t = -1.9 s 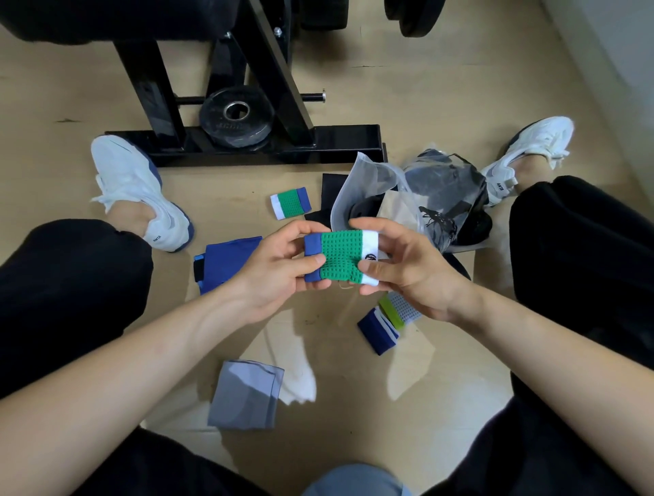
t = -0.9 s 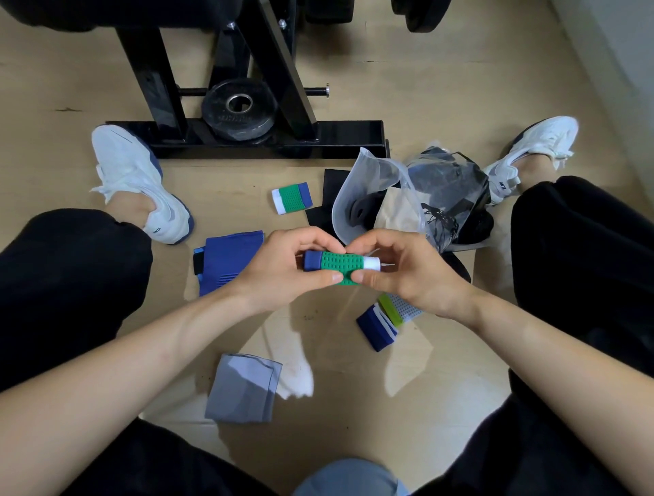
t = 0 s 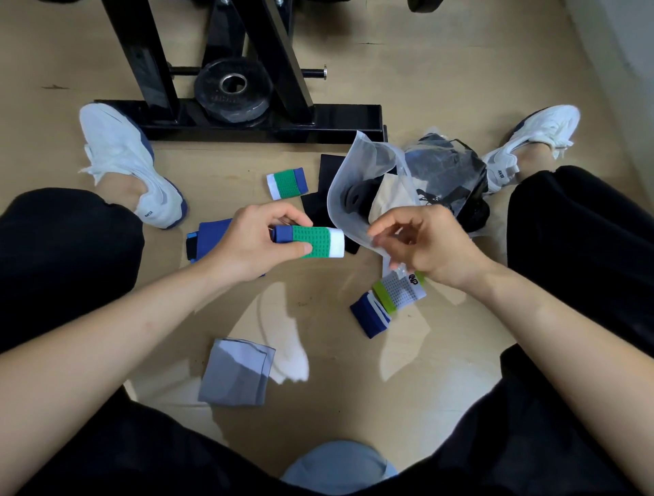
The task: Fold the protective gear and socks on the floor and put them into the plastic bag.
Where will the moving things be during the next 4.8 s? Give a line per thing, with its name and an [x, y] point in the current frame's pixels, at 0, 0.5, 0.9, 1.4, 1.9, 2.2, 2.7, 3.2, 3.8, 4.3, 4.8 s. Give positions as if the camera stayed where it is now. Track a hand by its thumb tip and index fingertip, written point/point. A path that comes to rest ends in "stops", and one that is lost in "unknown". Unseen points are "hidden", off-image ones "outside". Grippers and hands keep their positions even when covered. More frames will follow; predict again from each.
green wristband with blue and white ends: [310, 242] [341, 206] [415, 198] [424, 213] [419, 223] stops
navy wristband with white edges: [370, 314] [370, 314] [370, 314] [370, 314] [370, 314] [370, 314] [375, 320] [349, 287] [285, 321] [291, 317] [318, 307]
left hand: [306, 246]/[307, 228] [339, 210]/[339, 199] [406, 202]/[415, 199] [426, 227]/[425, 224] [404, 228]/[410, 228] [374, 258]/[373, 260] [375, 314]/[374, 303] [342, 291]/[341, 278] [313, 288]/[315, 286] [285, 315]/[291, 288] [315, 309]/[316, 303]
right hand: [380, 241]/[372, 237] [426, 207]/[409, 168] [447, 208]/[433, 156] [451, 211]/[434, 159] [441, 217]/[418, 173] [433, 226]/[410, 186] [425, 234]/[403, 202] [388, 238]/[381, 219] [343, 302]/[337, 283] [348, 319]/[340, 309] [330, 311]/[327, 285]

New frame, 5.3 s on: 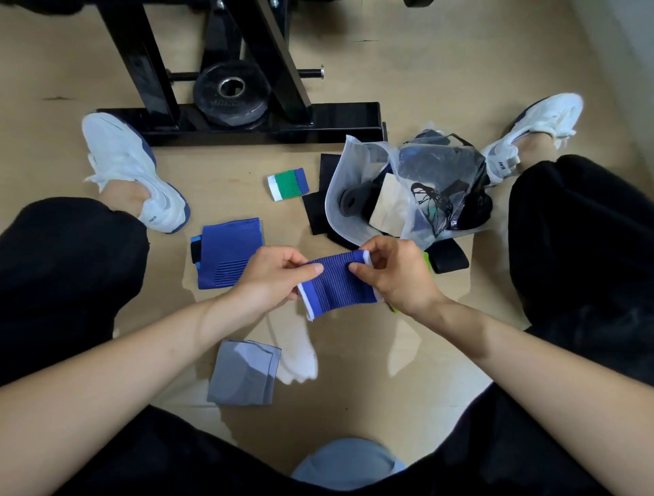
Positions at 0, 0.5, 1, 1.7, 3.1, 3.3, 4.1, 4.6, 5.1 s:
navy wristband with white edges: [338, 283] [331, 282] [332, 276] [344, 256] [400, 191] [399, 190] [392, 188] [380, 206] [380, 206]
blue knee sleeve with black strap: [229, 253] [229, 253] [229, 253] [229, 253] [229, 253] [229, 253] [229, 253] [229, 253] [239, 275]
translucent plastic zip bag: [402, 192] [402, 192] [402, 192] [402, 192] [391, 194] [394, 198] [395, 199] [388, 191] [401, 189]
left hand: [321, 265]/[312, 273] [326, 257]/[325, 266] [326, 258]/[330, 254] [329, 260]/[327, 235] [407, 198]/[404, 176] [401, 209]/[398, 182] [408, 206]/[405, 193] [276, 232]/[276, 231] [253, 251]/[258, 243]
right hand: [350, 265]/[360, 264] [335, 283]/[341, 265] [346, 266]/[350, 244] [358, 250]/[359, 250] [419, 200]/[405, 135] [428, 199]/[419, 131] [416, 218]/[401, 152] [366, 199]/[360, 175] [321, 264]/[315, 253]

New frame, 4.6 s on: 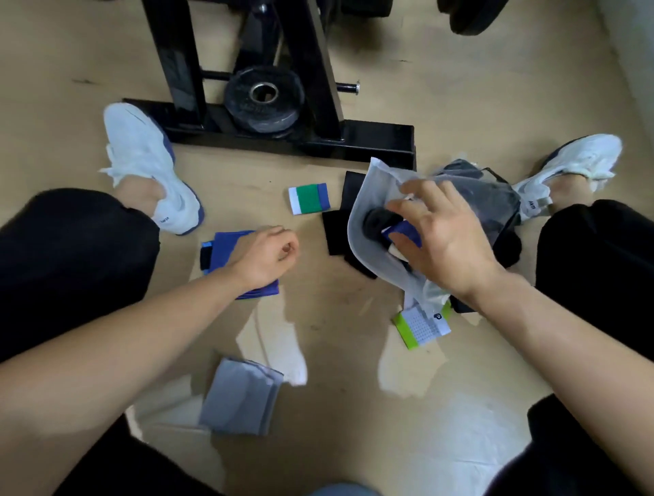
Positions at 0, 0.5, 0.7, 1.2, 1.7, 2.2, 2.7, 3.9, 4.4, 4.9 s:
blue knee sleeve with black strap: [230, 256] [248, 290] [273, 293] [318, 296] [382, 380] [360, 358] [339, 324] [345, 295] [352, 325] [367, 347]
translucent plastic zip bag: [419, 223] [451, 229] stops
left hand: [294, 251]/[294, 249] [266, 265]/[271, 257] [287, 275]/[287, 267] [262, 235]/[250, 234] [352, 350]/[369, 308] [330, 325]/[323, 316] [302, 284]/[297, 279] [352, 283]/[346, 279] [329, 273]/[337, 254] [337, 315]/[315, 301]
right hand: [400, 233]/[397, 206] [341, 294]/[336, 282] [333, 294]/[334, 260] [358, 305]/[369, 305] [381, 352]/[381, 351] [397, 350]/[384, 338] [402, 312]/[407, 312] [338, 318]/[355, 277] [385, 316]/[366, 284] [400, 307]/[385, 281]

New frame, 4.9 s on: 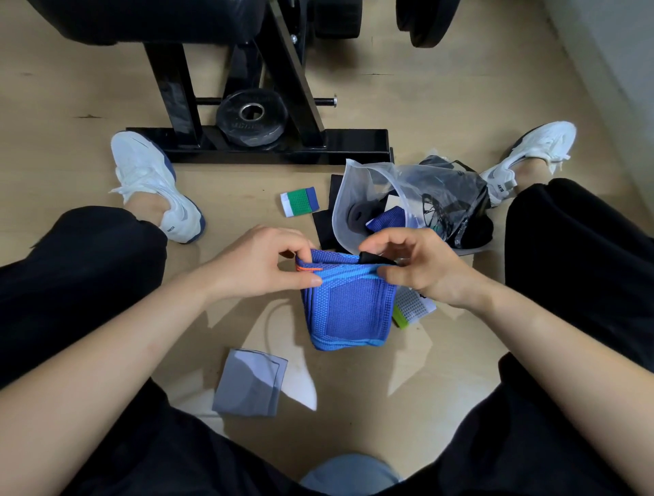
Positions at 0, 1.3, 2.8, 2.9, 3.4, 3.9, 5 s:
blue knee sleeve with black strap: [347, 300] [347, 276] [357, 252] [357, 250] [344, 240] [348, 246] [350, 281]
left hand: [323, 280]/[304, 272] [332, 263]/[332, 243] [291, 211]/[313, 199] [295, 209]/[314, 202] [305, 228]/[302, 203] [321, 232]/[323, 208] [349, 267]/[355, 252]
right hand: [378, 274]/[362, 252] [370, 271]/[354, 237] [388, 239]/[382, 207] [390, 236]/[386, 204] [383, 231]/[389, 192] [390, 236]/[381, 219] [373, 268]/[369, 243]

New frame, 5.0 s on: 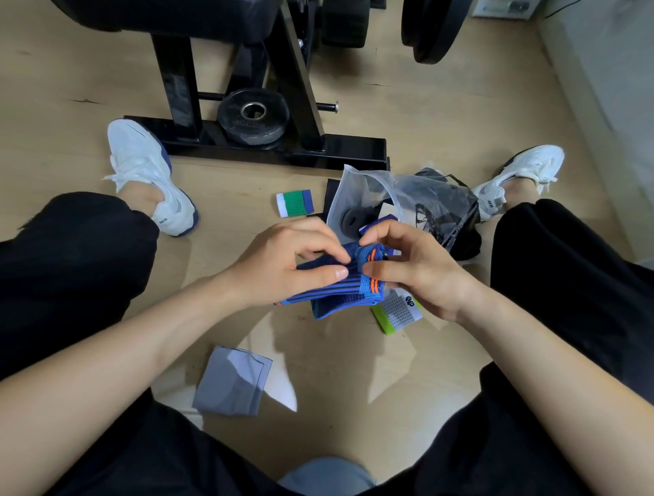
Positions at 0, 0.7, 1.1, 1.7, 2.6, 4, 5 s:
blue knee sleeve with black strap: [342, 283] [337, 284] [315, 256] [345, 221] [400, 210] [398, 221] [424, 176]
translucent plastic zip bag: [399, 207] [399, 207] [378, 210] [396, 207] [397, 206] [381, 213] [391, 215]
left hand: [342, 269]/[348, 255] [325, 300]/[346, 242] [322, 274]/[327, 228] [339, 244]/[346, 208] [411, 235]/[389, 207] [425, 244]/[422, 230] [350, 229]/[357, 221]
right hand: [365, 271]/[363, 248] [375, 257]/[370, 237] [395, 225]/[392, 194] [405, 214]/[388, 180] [419, 224]/[408, 184] [423, 229]/[412, 179] [365, 277]/[374, 215]

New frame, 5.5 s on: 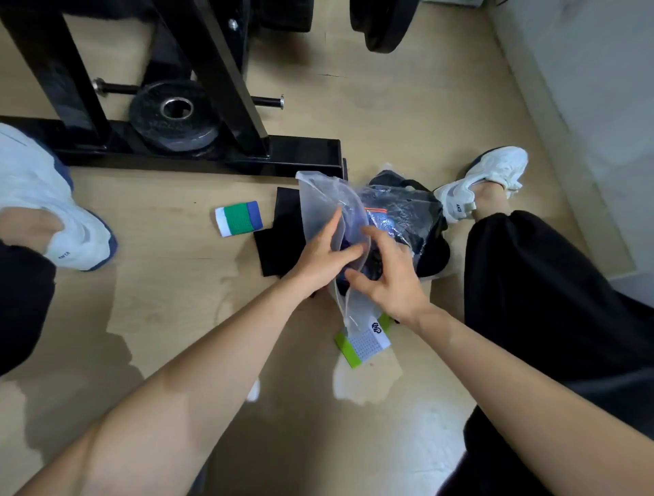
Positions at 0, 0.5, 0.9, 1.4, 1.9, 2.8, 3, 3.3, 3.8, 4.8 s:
translucent plastic zip bag: [355, 235] [371, 206] [369, 194] [367, 204] [354, 219] [339, 236] [346, 237] stops
gray and lime wristband: [363, 344] [363, 344] [363, 344] [357, 358] [283, 447] stops
gray and lime wristband: [365, 311] [365, 311] [365, 311] [369, 323] [270, 407] stops
black wrist wrap with orange stripes: [278, 251] [278, 251] [281, 281] [280, 296] [216, 305] [188, 375] stops
black wrist wrap with orange stripes: [403, 302] [403, 302] [403, 302] [367, 289] [314, 368] stops
black and dark gray strap: [288, 205] [288, 205] [288, 205] [288, 205] [281, 239] [278, 324] [289, 361] [283, 415] [247, 344] [252, 360]
left hand: [366, 244]/[342, 209] [329, 232]/[334, 215] [322, 309]/[315, 294] [377, 343]/[381, 310] [297, 278]/[293, 272] [269, 315]/[268, 311] [272, 334]/[276, 326] [259, 340]/[250, 343] [194, 267]/[191, 273] [204, 283]/[210, 290]
right hand: [347, 274]/[360, 238] [364, 254]/[378, 206] [378, 233]/[386, 186] [384, 246]/[383, 202] [376, 249]/[374, 220] [367, 284]/[367, 245] [326, 333]/[320, 287] [319, 353]/[325, 355] [350, 354]/[345, 344] [302, 363]/[311, 359]

